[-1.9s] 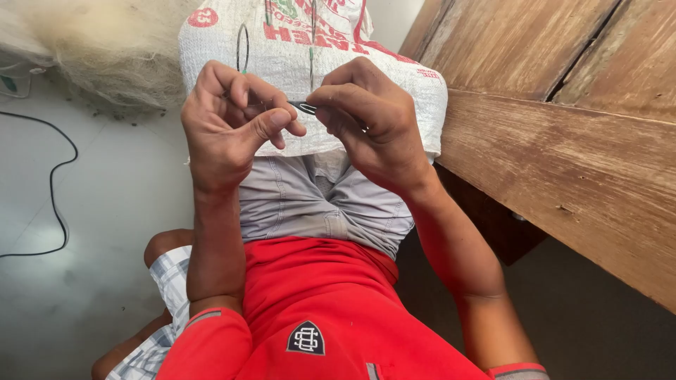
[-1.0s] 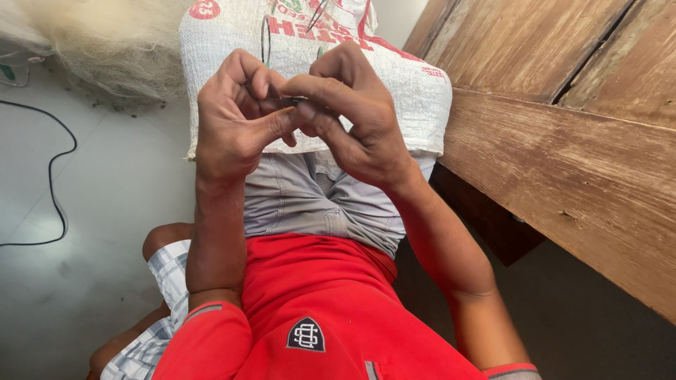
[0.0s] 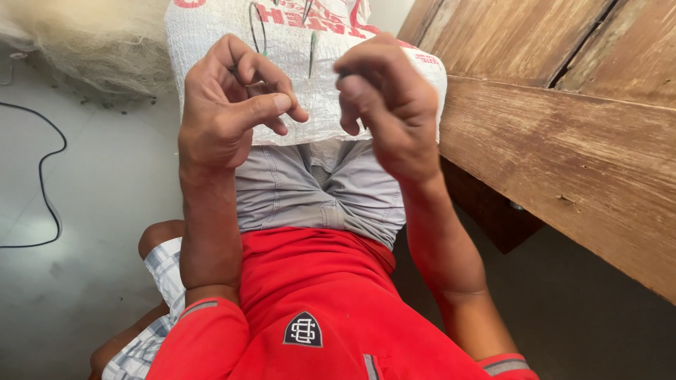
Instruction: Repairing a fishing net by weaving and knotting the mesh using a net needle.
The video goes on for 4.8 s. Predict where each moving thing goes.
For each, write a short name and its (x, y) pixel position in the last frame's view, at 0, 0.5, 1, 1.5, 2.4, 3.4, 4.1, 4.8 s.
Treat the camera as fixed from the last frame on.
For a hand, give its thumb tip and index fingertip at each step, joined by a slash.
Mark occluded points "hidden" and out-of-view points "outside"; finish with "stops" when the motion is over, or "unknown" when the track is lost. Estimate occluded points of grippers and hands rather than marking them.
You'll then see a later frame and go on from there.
black net needle: (342, 76) (319, 97) (311, 98) (312, 99) (305, 102) hidden (407, 104) (385, 205)
left hand: (289, 101)/(247, 80) (289, 105)/(243, 83) (292, 105)/(245, 84) (294, 108)/(249, 85) (296, 112)/(255, 88) (297, 95)/(254, 79) (293, 101)/(251, 83) (296, 115)/(255, 100)
right hand: (349, 78)/(340, 68) (315, 93)/(317, 91) (311, 97)/(314, 92) (313, 97)/(318, 93) (320, 95)/(314, 65) (341, 101)/(344, 84) (394, 94)/(396, 100) (369, 189)/(360, 185)

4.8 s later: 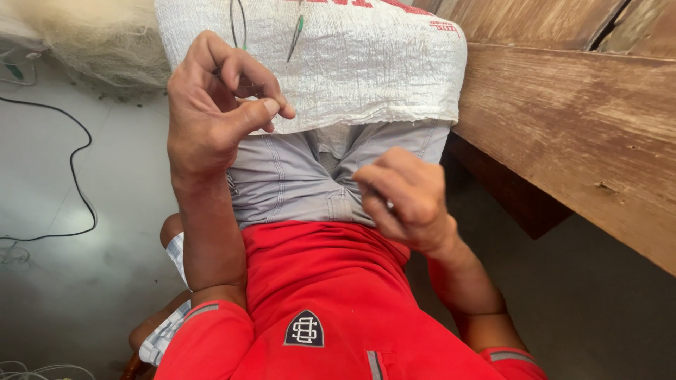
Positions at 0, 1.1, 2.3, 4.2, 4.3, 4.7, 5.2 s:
black net needle: (382, 198) (334, 195) (404, 127) hidden (316, 86) (326, 121) (382, 124)
clear fishing net line with metal rings: (266, 34) (315, 42) (295, 45) (302, 58) (295, 59) (298, 63) (299, 63)
left hand: (278, 103)/(229, 88) (290, 90)/(304, 58) (285, 86)/(279, 90) (285, 109)/(285, 108) (286, 108)/(283, 107) stops
right hand: (365, 181)/(355, 176) (321, 179)/(314, 176) (402, 130)/(400, 108) unknown

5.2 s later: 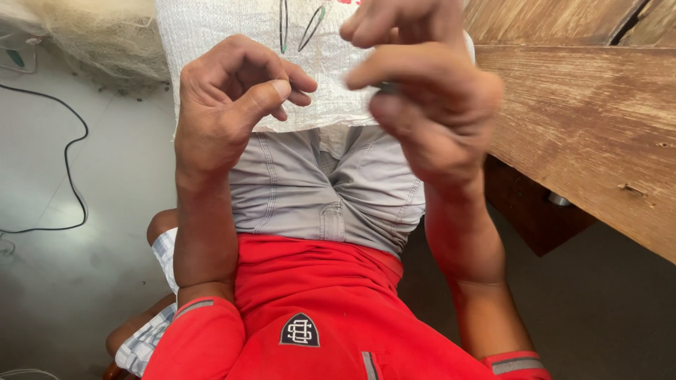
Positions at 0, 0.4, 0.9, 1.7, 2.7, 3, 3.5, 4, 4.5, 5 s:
black net needle: (387, 88) (366, 85) (383, 90) (397, 48) outside outside (378, 76) (244, 64) (391, 151) (350, 208)
clear fishing net line with metal rings: (297, 32) (292, 29) (289, 29) (299, 36) (303, 34) (297, 32) (279, 26) (278, 8) (263, 43) (269, 51)
left hand: (285, 84)/(282, 84) (280, 84)/(277, 83) (284, 70)/(279, 83) (292, 91)/(285, 95) (286, 94)/(279, 98) (281, 91)/(275, 94) (263, 90)/(260, 86) (277, 96)/(236, 97) (258, 116)/(237, 100) (266, 127)/(245, 108)
right hand: (380, 102)/(354, 77) (346, 98)/(355, 77) (356, 108)/(349, 116) (365, 73)/(354, 82) (355, 19)/(337, 36) (353, 12)/(334, 31) (350, 91)/(338, 104) (235, 79)/(275, 91) (355, 163)/(350, 180) (319, 217)/(310, 219)

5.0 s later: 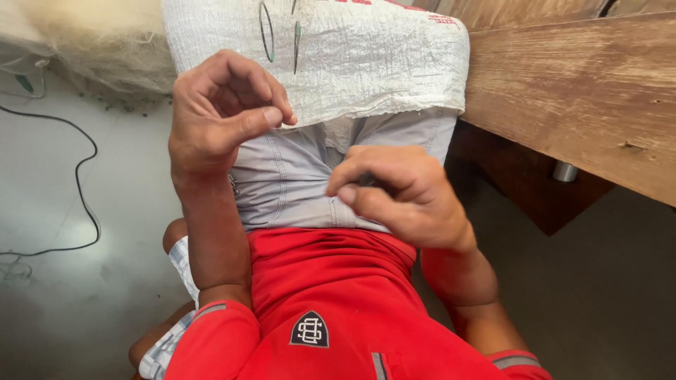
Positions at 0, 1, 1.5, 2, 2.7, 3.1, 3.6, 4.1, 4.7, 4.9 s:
black net needle: (367, 180) (292, 102) (305, 95) (300, 93) (324, 145) (335, 96) (308, 95) (305, 98) (305, 100) (301, 86)
clear fishing net line with metal rings: (281, 42) (260, 35) (273, 24) (271, 25) (294, 17) (288, 17) (286, 18) (286, 17) (289, 23) (291, 20)
left hand: (281, 114)/(261, 98) (236, 83)/(240, 92) (257, 76)/(262, 89) (263, 76)/(271, 86) (285, 64)/(279, 77) (273, 66)/(274, 79) (274, 74)/(271, 83) (273, 76)/(271, 86) (284, 77)/(277, 90) (295, 75)/(284, 83)
right hand: (339, 190)/(330, 194) (309, 99)/(295, 89) (319, 91)/(317, 88) (314, 90)/(311, 86) (336, 159)/(337, 147) (339, 99)/(328, 92) (316, 96)/(307, 84) (315, 99)/(306, 87) (314, 103)/(311, 86) (302, 91)/(297, 63)

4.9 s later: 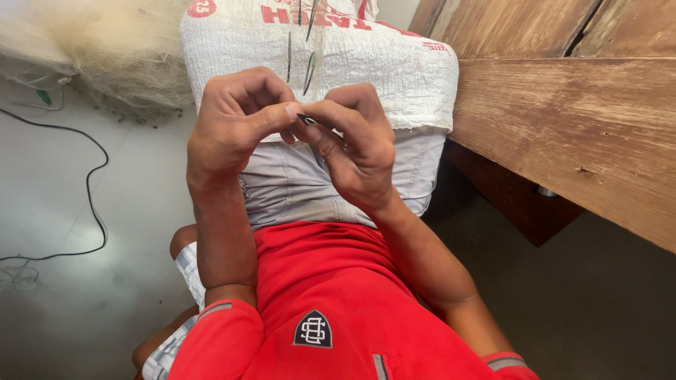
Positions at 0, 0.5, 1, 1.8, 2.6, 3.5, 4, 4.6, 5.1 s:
black net needle: (307, 120) (421, 98) (353, 122) (353, 148) (332, 190) (349, 197) (373, 134) (316, 115) (345, 77)
clear fishing net line with metal rings: (300, 65) (293, 55) (281, 58) (292, 62) (288, 71) (285, 68) (274, 67) (265, 38) (260, 26)
left hand: (302, 109)/(293, 115) (287, 99)/(287, 104) (273, 104)/(268, 108) (285, 99)/(280, 105) (291, 117)/(283, 117) (278, 102)/(279, 108) (250, 96)/(255, 103) (256, 66)/(260, 71) (250, 66)/(253, 71)
right hand: (308, 124)/(304, 103) (435, 101)/(433, 85) (331, 126)/(335, 131) (326, 151)/(322, 156) (312, 189)/(304, 186) (320, 179)/(311, 176) (369, 132)/(363, 114) (325, 115)/(312, 107) (419, 166)/(416, 163)

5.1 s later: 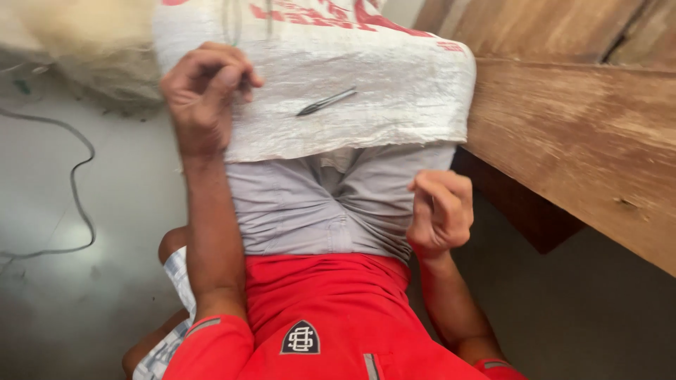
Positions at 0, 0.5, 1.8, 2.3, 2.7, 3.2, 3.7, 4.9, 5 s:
small black-handled scissors: hidden hidden (295, 139) (301, 99) (299, 96) (298, 93) (298, 91) (347, 186) (369, 191)
clear fishing net line with metal rings: (249, 21) (91, 48) (275, 16) (276, 21) (279, 23) (278, 24) (278, 26) (181, 15) (119, 17)
left hand: (237, 66)/(242, 72) (69, 121)/(79, 120) (257, 75)/(260, 64) (255, 83)/(262, 67) (257, 83)/(264, 67) (259, 83)/(265, 70) (258, 84)/(265, 71) (163, 68)/(166, 53) (103, 82)/(112, 75)
right hand: (424, 185)/(421, 182) (443, 129)/(445, 125) (300, 160)/(305, 121) (302, 118)/(317, 90) (297, 116)/(314, 87) (298, 113)/(313, 84) (300, 112)/(314, 82) (338, 192)/(356, 168) (358, 195)/(370, 173)

